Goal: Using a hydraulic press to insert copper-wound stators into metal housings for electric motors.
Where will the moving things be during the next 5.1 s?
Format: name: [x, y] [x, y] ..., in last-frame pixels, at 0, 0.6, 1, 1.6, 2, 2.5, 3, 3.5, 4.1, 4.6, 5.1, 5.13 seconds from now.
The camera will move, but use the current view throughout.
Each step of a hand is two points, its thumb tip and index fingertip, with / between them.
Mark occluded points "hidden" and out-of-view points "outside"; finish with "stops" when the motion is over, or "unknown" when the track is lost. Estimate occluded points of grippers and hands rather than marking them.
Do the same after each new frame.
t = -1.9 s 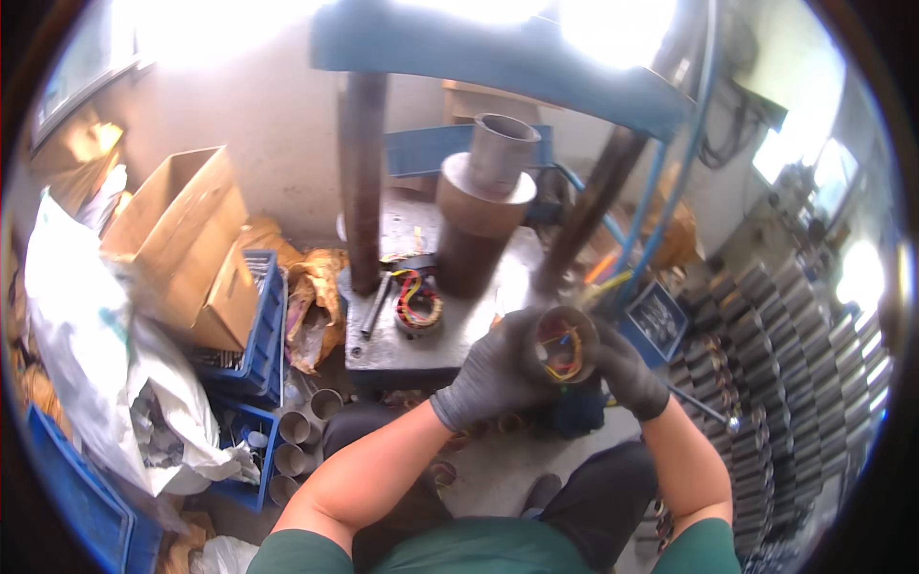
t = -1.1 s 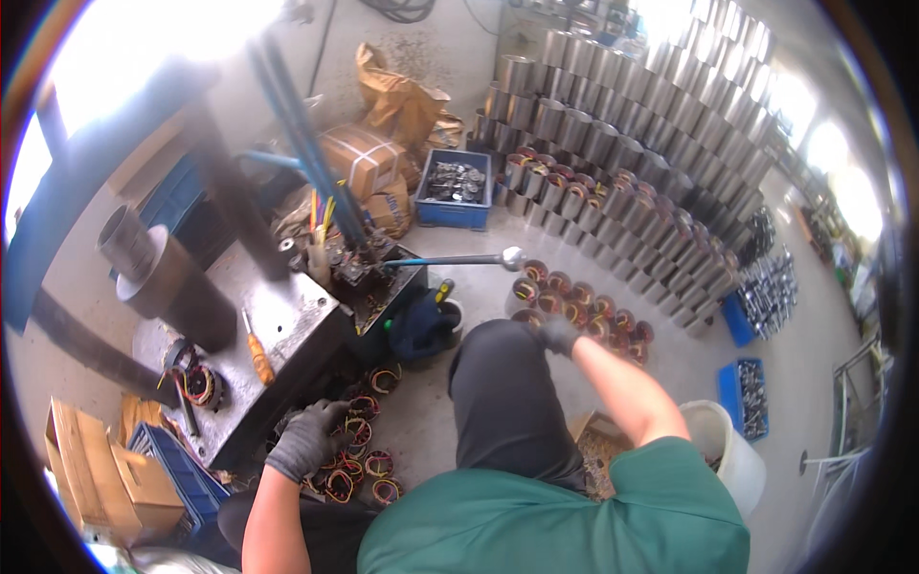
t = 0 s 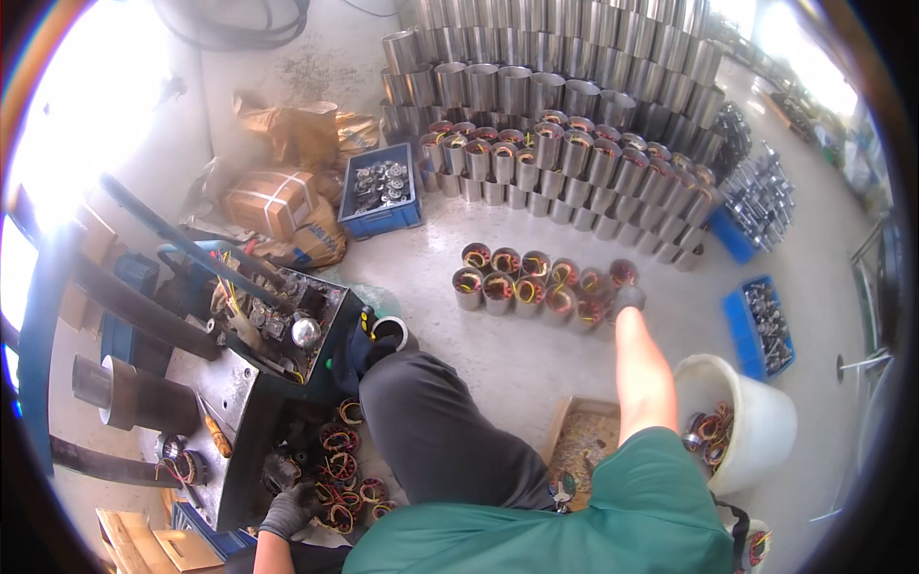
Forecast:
copper-wound stator ring with colored leads: [188, 468] [188, 468] [193, 459] [190, 442] [211, 424] [221, 417] [227, 425] [231, 425] [223, 425] stops
left hand: [321, 509]/[311, 488] [309, 484]/[302, 466] [195, 451]/[176, 444] [212, 449]/[192, 445] [229, 437]/[190, 424] [229, 426]/[205, 408] [227, 425]/[209, 413] [234, 422]/[219, 413] [248, 439]/[208, 411] [227, 435]/[209, 410] [255, 441]/[189, 417] [257, 439]/[190, 416]
right hand: [627, 279]/[623, 289] [576, 315]/[576, 312] [432, 339]/[424, 336] [221, 443]/[212, 429] [207, 393]/[206, 406] [213, 400]/[213, 400] [225, 429]/[217, 414] [233, 442]/[219, 404] [221, 421]/[220, 411] [196, 384]/[214, 406] [207, 379]/[211, 397] [206, 383]/[208, 399]

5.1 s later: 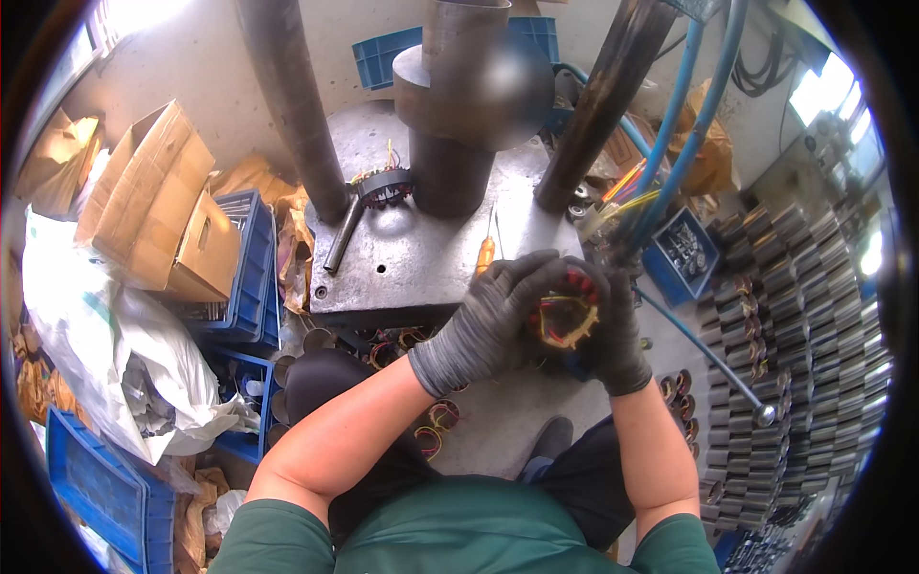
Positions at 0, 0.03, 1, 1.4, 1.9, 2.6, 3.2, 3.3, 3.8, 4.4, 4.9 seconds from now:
copper-wound stator ring with colored leads: [563, 307] [562, 307] [448, 229] [465, 233] [497, 261] [509, 271] [516, 280] [513, 280] [516, 283] [501, 275] [530, 300]
thin metal rod: hidden hidden [505, 271] [551, 268] [614, 264] [597, 357] [602, 339] [602, 336] [594, 353] [601, 329] [606, 312]
left hand: [554, 349]/[566, 264] [554, 348]/[566, 263] [414, 225]/[448, 206] [457, 243]/[476, 232] [509, 301]/[492, 272] [525, 309]/[513, 279] [521, 310]/[529, 285] [523, 310]/[526, 284] [525, 317]/[522, 293] [527, 317]/[509, 272] [537, 341]/[537, 263]
right hand: [621, 270]/[564, 260] [619, 272]/[564, 259] [522, 311]/[514, 290] [597, 246]/[602, 248] [584, 269]/[587, 266] [568, 324]/[575, 317] [578, 319]/[583, 314] [582, 319]/[586, 315] [569, 329]/[572, 320] [571, 309]/[569, 294] [572, 278]/[548, 273]

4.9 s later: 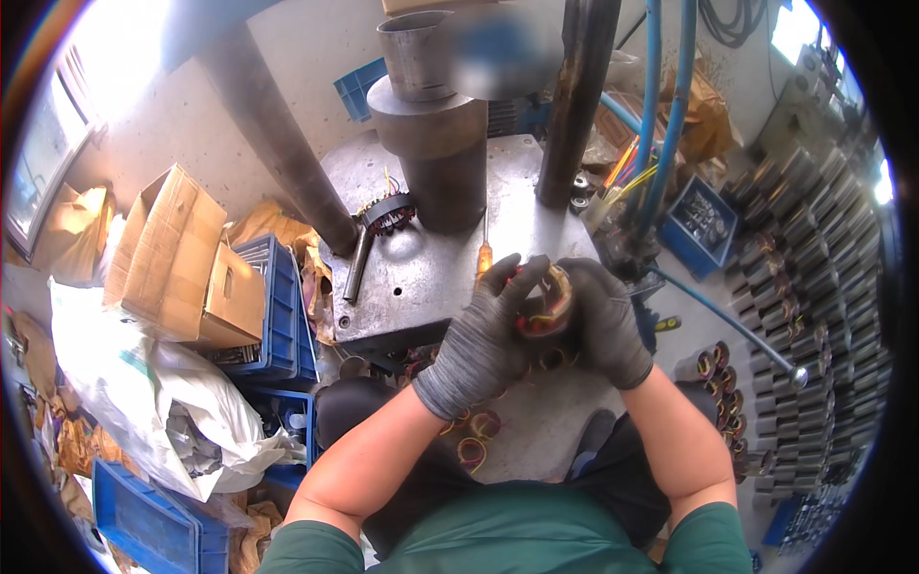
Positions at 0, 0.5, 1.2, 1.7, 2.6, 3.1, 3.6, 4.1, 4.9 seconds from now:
copper-wound stator ring with colored leads: [540, 300] [534, 293] [496, 268] [481, 272] [500, 281] [501, 287] stops
thin metal rod: [617, 298] [615, 292] [578, 305] [586, 309] [593, 314] [587, 321] [584, 322] [571, 324] [564, 328]
left hand: [554, 339]/[539, 262] [560, 333]/[528, 284] [487, 266]/[501, 250] [425, 246]/[484, 246] [458, 265]/[510, 252] [484, 286]/[517, 265] [488, 286]/[518, 263] [480, 278]/[516, 264] [482, 270]/[518, 268]
right hand: [577, 272]/[555, 270] [592, 259]/[560, 264] [571, 309]/[569, 297] [588, 314]/[588, 307] [588, 314]/[582, 306] [575, 318]/[566, 312] [572, 315]/[562, 310] [560, 325]/[551, 315] [558, 328]/[552, 317]

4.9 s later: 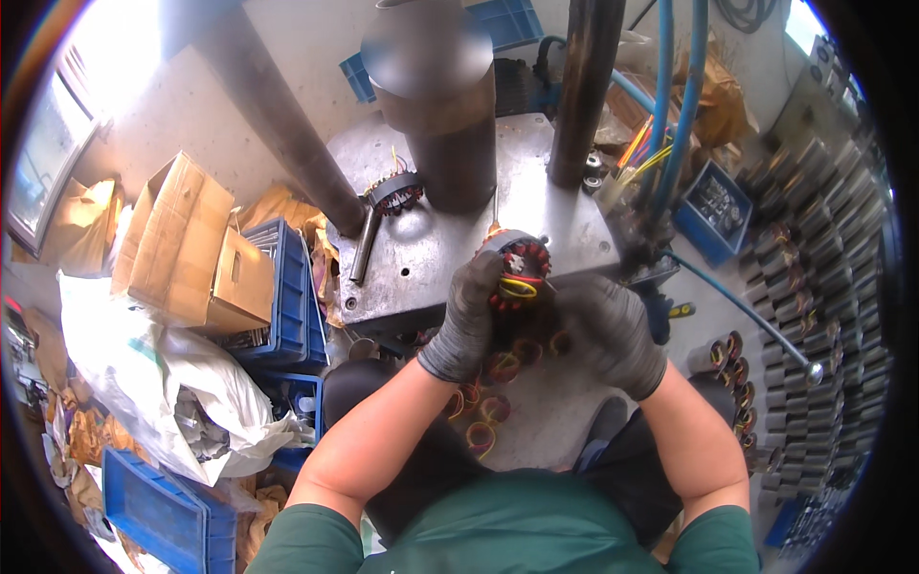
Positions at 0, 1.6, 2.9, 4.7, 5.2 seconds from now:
copper-wound stator ring with colored leads: [514, 268] [475, 249] [554, 278] [515, 253] [451, 246]
left hand: [490, 249]/[528, 248] [405, 231]/[479, 209] [581, 337]/[527, 225] [551, 305]/[506, 199] [409, 258]/[476, 229]
right hand: [569, 311]/[562, 299] [561, 249]/[547, 225] [549, 303]/[550, 253] [569, 301]/[569, 253] [532, 291]/[515, 261]

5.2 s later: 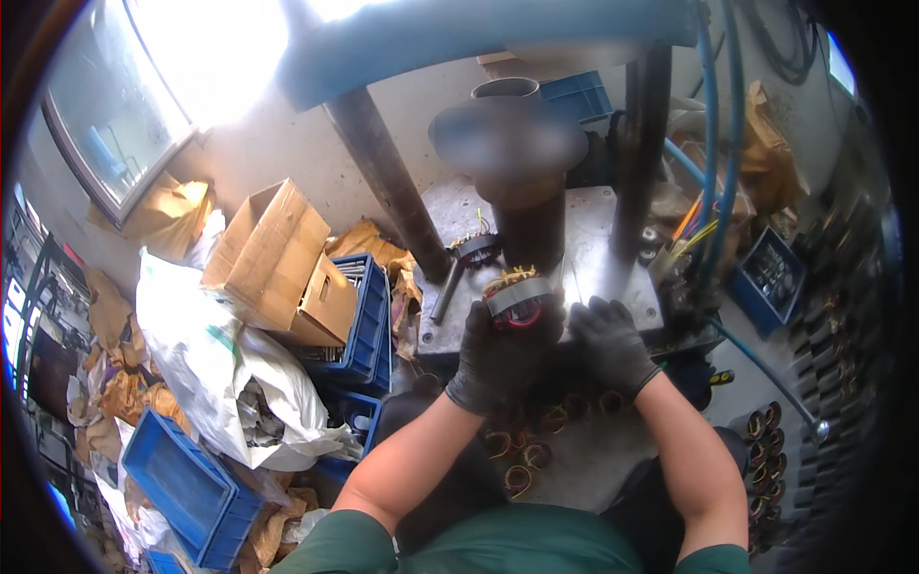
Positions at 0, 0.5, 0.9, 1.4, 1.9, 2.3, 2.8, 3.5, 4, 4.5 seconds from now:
thin metal rod: hidden hidden hidden [578, 357] [560, 363] [556, 367] [552, 364] [534, 371] stops
left hand: [485, 305]/[541, 288] [452, 289]/[534, 283] [466, 284]/[543, 277] [470, 284]/[544, 275] [471, 288]/[545, 275] [471, 289]/[543, 277] [474, 288]/[541, 277] [476, 296]/[531, 293] stops
right hand: [585, 348]/[573, 320] [597, 338]/[588, 325] [618, 303]/[617, 297] [575, 361]/[570, 351] [550, 366]/[553, 352] [547, 367]/[549, 352] [542, 370]/[546, 350] [530, 397]/[530, 369] stops

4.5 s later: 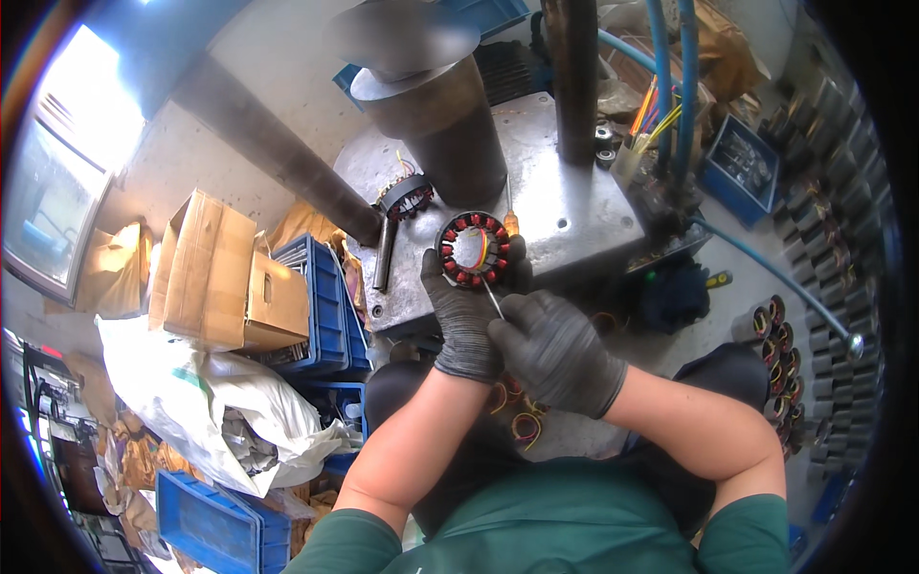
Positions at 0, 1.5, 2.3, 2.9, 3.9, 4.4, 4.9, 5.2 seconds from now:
copper-wound stator ring with colored leads: [472, 250] [478, 262] [470, 245] [505, 250] [503, 249] [495, 244] [502, 247] [467, 243]
thin metal rod: [503, 319] [516, 293] [569, 285] [592, 254] [606, 285] [600, 279] [545, 280] [584, 214]
left hand: [421, 250]/[487, 233] [425, 259]/[487, 241] [407, 245]/[489, 218] [450, 238]/[518, 216] [448, 239]/[516, 221] [449, 231]/[511, 219] [451, 236]/[516, 221] [442, 242]/[471, 223]
right hand: [507, 352]/[503, 324] [519, 330]/[516, 309] [556, 289]/[544, 281] [564, 258]/[547, 268] [596, 288]/[587, 286] [595, 280]/[585, 275] [562, 294]/[554, 285] [593, 248]/[575, 232]

